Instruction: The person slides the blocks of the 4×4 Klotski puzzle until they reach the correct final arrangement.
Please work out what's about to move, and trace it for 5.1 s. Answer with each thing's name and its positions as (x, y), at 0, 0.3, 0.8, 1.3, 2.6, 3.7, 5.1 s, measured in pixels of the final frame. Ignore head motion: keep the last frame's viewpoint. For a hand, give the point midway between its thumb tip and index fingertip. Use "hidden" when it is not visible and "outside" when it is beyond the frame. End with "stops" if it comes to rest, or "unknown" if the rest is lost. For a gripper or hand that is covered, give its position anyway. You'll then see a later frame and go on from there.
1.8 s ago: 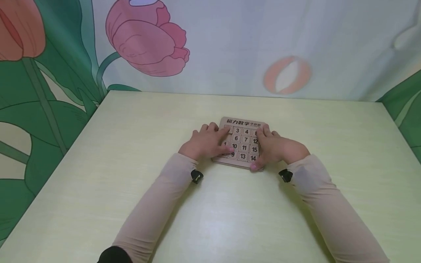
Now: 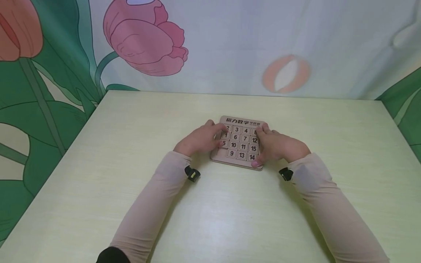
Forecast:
wooden number tile 9: (232, 153) (232, 153) (223, 152) hidden hidden hidden (223, 151)
wooden number tile 13: (242, 155) (242, 155) (242, 155) (242, 155) hidden hidden (233, 153)
wooden number tile 14: (252, 157) (252, 157) (252, 157) (252, 157) (252, 157) (243, 154) (243, 154)
left hand: (225, 137) (227, 133) (226, 136) (235, 138) (239, 139) (232, 137) (224, 136)

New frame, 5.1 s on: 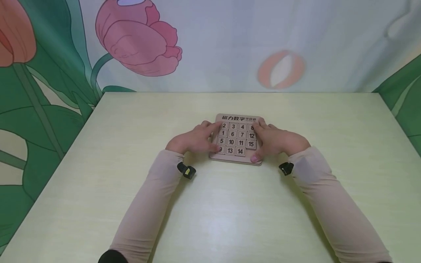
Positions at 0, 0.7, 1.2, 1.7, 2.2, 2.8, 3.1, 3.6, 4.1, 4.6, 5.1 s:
wooden number tile 4: (243, 127) (243, 127) (243, 127) (243, 127) (243, 127) (243, 127) (243, 127) (243, 127) (243, 126) (251, 127) hidden
wooden number tile 12: (252, 136) (252, 136) (252, 136) (252, 136) (252, 136) (252, 139) (251, 144) stops
wooden number tile 15: (251, 144) (251, 144) (251, 144) (250, 144) (250, 148) (251, 152) stops
right hand: (248, 139) (247, 144) (247, 148) (251, 140) (250, 140) (246, 145) (248, 147) (245, 142) (240, 132) (245, 135) (248, 135)

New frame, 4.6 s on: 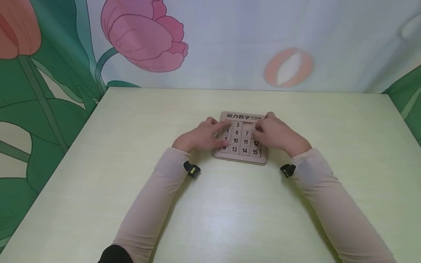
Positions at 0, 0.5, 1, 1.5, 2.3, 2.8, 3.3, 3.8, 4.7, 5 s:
wooden number tile 2: (228, 124) (228, 124) (228, 124) (229, 125) (237, 126) stops
wooden number tile 3: (237, 125) (239, 125) (246, 126) stops
left hand: (229, 132) (242, 137) (250, 141) (235, 133) (230, 138) (228, 137) (224, 135) (224, 134) (226, 136) (229, 129)

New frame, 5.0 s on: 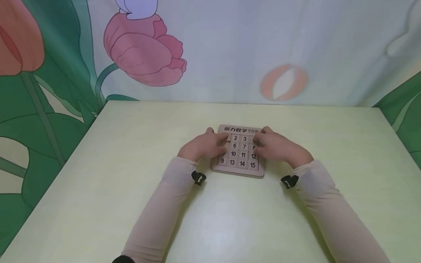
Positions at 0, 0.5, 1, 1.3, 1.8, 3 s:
wooden number tile 5: (224, 153) (224, 152) (225, 147) stops
wooden number tile 9: (222, 161) (222, 161) (222, 161) (222, 161) (224, 155) (224, 152)
wooden number tile 13: (232, 162) (232, 162) (232, 162) (232, 162) (232, 162) (222, 161)

